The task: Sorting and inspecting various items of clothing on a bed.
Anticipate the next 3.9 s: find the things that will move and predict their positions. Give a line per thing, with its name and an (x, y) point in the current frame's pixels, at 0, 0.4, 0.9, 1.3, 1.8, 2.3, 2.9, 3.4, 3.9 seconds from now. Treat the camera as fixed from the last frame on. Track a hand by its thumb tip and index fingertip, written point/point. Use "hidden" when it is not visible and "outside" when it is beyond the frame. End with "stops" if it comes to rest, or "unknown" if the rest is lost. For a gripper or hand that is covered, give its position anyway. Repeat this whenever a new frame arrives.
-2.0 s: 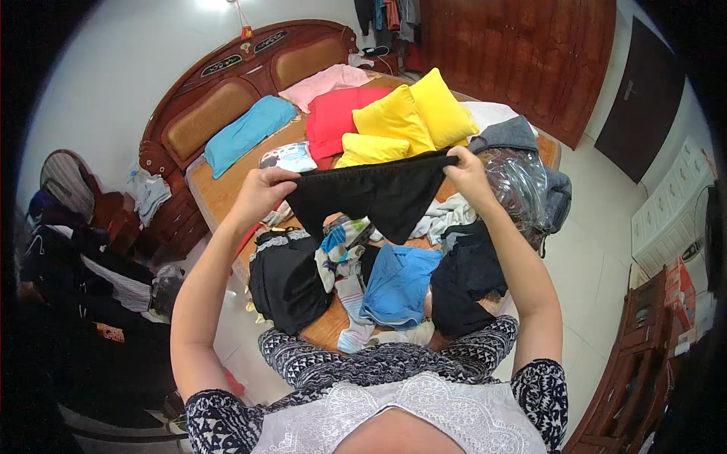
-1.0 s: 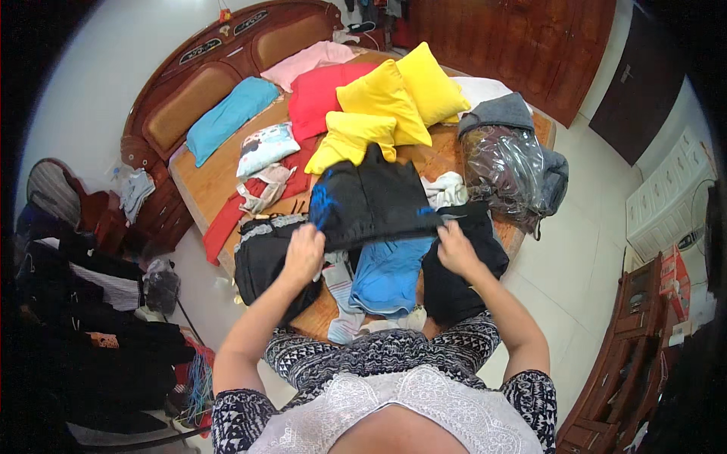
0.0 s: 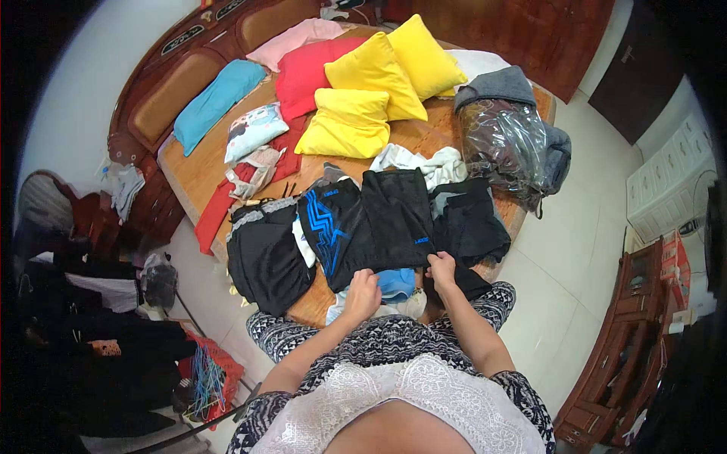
black shorts with blue pattern: (369, 227) (365, 219) (367, 222) (364, 226) (366, 230) (366, 232) (346, 234) (334, 228) (337, 232)
left hand: (381, 289)/(379, 276) (387, 267)/(374, 246) (376, 262)/(369, 254) (380, 281)/(377, 270) (336, 275)/(336, 280) (333, 282)/(338, 280) (337, 284)/(337, 283) (335, 285)/(338, 284) (331, 280)/(339, 278)
right hand: (433, 254)/(436, 254) (428, 245)/(426, 247) (432, 247)/(427, 249) (429, 232)/(426, 234) (437, 249)/(435, 249) (430, 256)/(427, 256) (369, 233)/(369, 222) (336, 279)/(327, 268) (372, 262)/(374, 256)

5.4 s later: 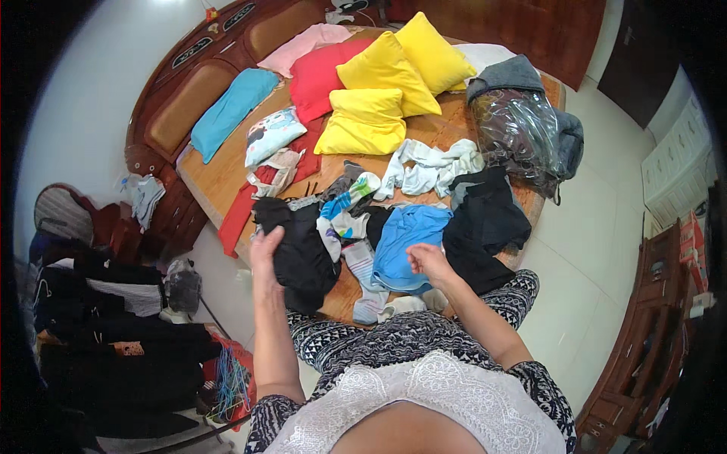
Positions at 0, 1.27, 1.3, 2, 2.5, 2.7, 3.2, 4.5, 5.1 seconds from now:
black shorts with blue pattern: (298, 252) (283, 278) (283, 278) (295, 290) (316, 294) (317, 295) (319, 299) (340, 285) (351, 322)
light blue boxer shorts: (407, 242) (407, 242) (407, 242) (410, 242) (405, 244) (406, 246) (407, 245) (416, 231) (388, 267)
left hand: (284, 231)/(288, 219) (256, 257)/(263, 245) (257, 258)/(264, 246) (276, 271)/(281, 259) (298, 273)/(301, 260) (298, 277)/(302, 264) (296, 280)/(300, 269) (333, 276)/(334, 265) (351, 279)/(353, 277)
right hand: (415, 251)/(410, 252) (414, 294)/(416, 278) (413, 295)/(415, 278) (416, 277)/(417, 272) (427, 246)/(422, 239) (424, 274)/(428, 268) (408, 255)/(413, 258) (410, 248)/(414, 251) (362, 314)/(355, 306)

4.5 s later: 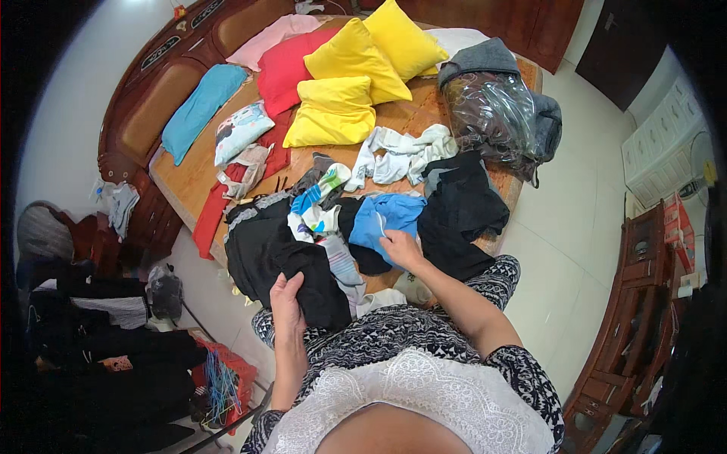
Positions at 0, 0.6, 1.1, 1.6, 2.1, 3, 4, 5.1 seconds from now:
black shorts with blue pattern: (312, 284) (328, 320) (334, 304) (290, 297) (230, 284) (243, 275) hidden hidden
light blue boxer shorts: (386, 224) (349, 269) (287, 274) (247, 310) (286, 302) (302, 297) (300, 301) (297, 288)
plain black garment: (461, 216) (461, 216) (461, 216) (461, 214) (453, 193) (456, 206) (465, 212) (541, 274)
left hand: (304, 274)/(305, 263) (324, 276)/(326, 273) (252, 271)/(269, 255) (212, 311)/(233, 277) (258, 300)/(274, 259) (273, 295)/(286, 258) (277, 299)/(290, 265) (279, 283)/(295, 257)
right hand: (384, 239)/(388, 242) (337, 312)/(330, 304) (411, 284)/(404, 277) (449, 251)/(451, 252) (506, 185)/(498, 178) (460, 237)/(460, 228) (523, 177)/(516, 181) (615, 280)/(609, 276)

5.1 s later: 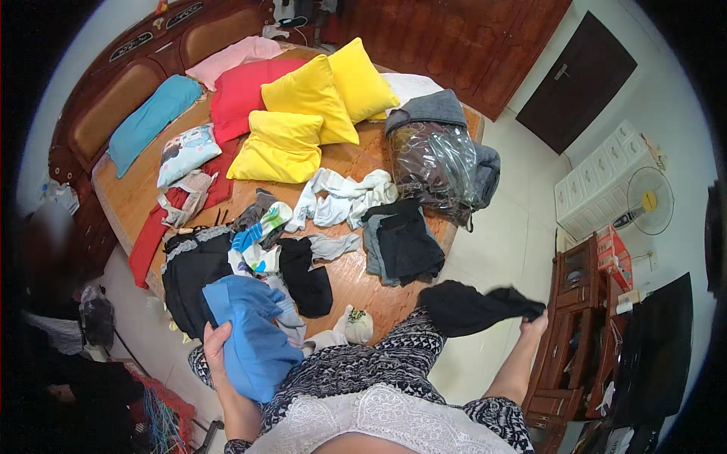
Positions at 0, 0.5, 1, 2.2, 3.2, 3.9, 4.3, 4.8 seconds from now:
black shorts with blue pattern: hidden (212, 272) hidden (241, 339) (279, 271) (296, 264) (314, 297) (314, 297)
light blue boxer shorts: (252, 333) (248, 318) (211, 362) (257, 347) (319, 300) (289, 310) (298, 327) (298, 327)
plain black garment: (475, 309) (478, 366) hidden hidden hidden hidden hidden hidden
black boxer briefs with white-lined waistband: (304, 277) (304, 277) (304, 277) (304, 277) (394, 240) (391, 241) (378, 253) (338, 254)
left hand: (232, 327)/(243, 299) (231, 317)/(239, 293) (231, 339)/(236, 317) (213, 337)/(209, 309) (281, 264)/(287, 242) (246, 326)/(244, 324) (264, 299)/(249, 288) (313, 207)/(321, 201)
right hand: (548, 307)/(542, 304) (522, 383)/(525, 385) (487, 376)/(493, 373) (327, 317)/(319, 308) (427, 210)/(410, 207) (413, 216)/(397, 212) (394, 218)/(378, 220) (363, 229)/(338, 206)

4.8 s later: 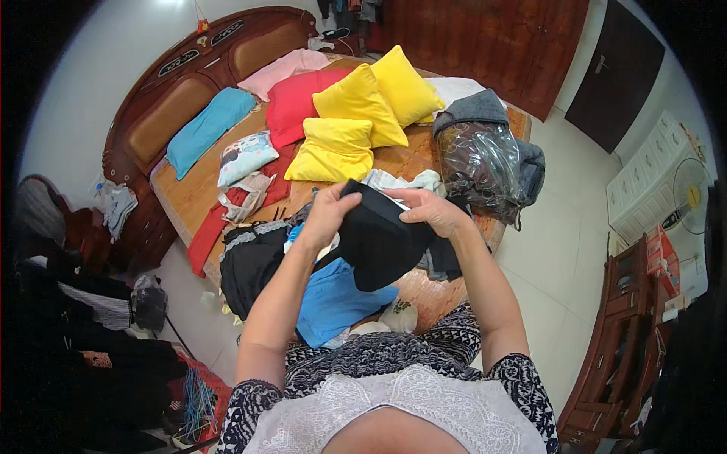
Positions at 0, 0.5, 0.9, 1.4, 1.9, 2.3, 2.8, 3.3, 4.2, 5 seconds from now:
black boxer briefs with white-lined waistband: (382, 236) (354, 213) (330, 230) (363, 225) (335, 212) (336, 212) (342, 233) (338, 222) (329, 203) (352, 247)
left hand: (363, 197)/(371, 192) (322, 170)/(330, 165) (345, 177)/(349, 167) (354, 184)/(353, 168) (336, 169)/(344, 162) (315, 163)/(323, 155) (338, 185)/(329, 172) (296, 175)/(304, 171) (256, 159)/(261, 161) (350, 199)/(355, 193)
right hand: (407, 217)/(387, 197) (408, 183)/(404, 181) (366, 173)/(363, 183) (372, 168)/(361, 178) (367, 176)/(364, 161) (371, 214)/(357, 206) (355, 179)/(348, 182) (379, 182)/(378, 181) (408, 157)/(406, 159) (348, 186)/(347, 167)

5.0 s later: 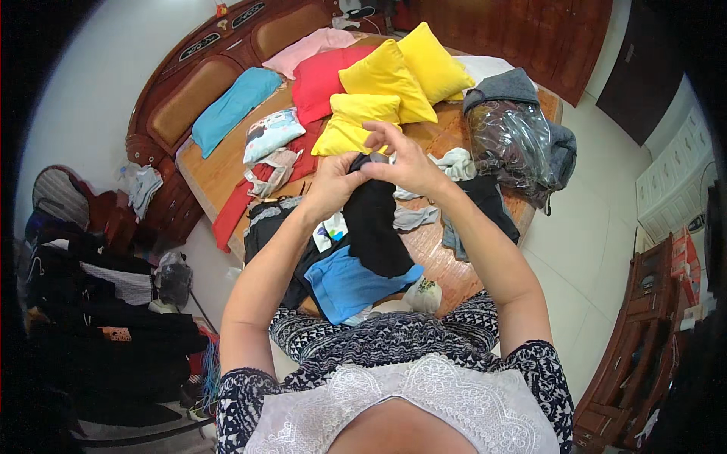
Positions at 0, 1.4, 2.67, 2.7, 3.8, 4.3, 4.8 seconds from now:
light blue boxer shorts: (352, 286) (352, 286) (346, 254) (346, 254) (417, 273) stops
black boxer briefs with white-lined waistband: (375, 221) (354, 272) (372, 270) (372, 270) (361, 276) stops
left hand: (374, 172)/(379, 167) (306, 273)/(315, 269) (333, 272)/(333, 264) (332, 272)/(333, 263) (337, 298)/(323, 277) (319, 209)/(321, 210) (336, 193)/(334, 194)
right hand: (372, 159)/(370, 140) (376, 304)/(371, 302) (385, 272)/(383, 255) (386, 271)/(384, 255) (384, 288)/(377, 268) (393, 290)/(384, 270) (395, 290)/(386, 270)

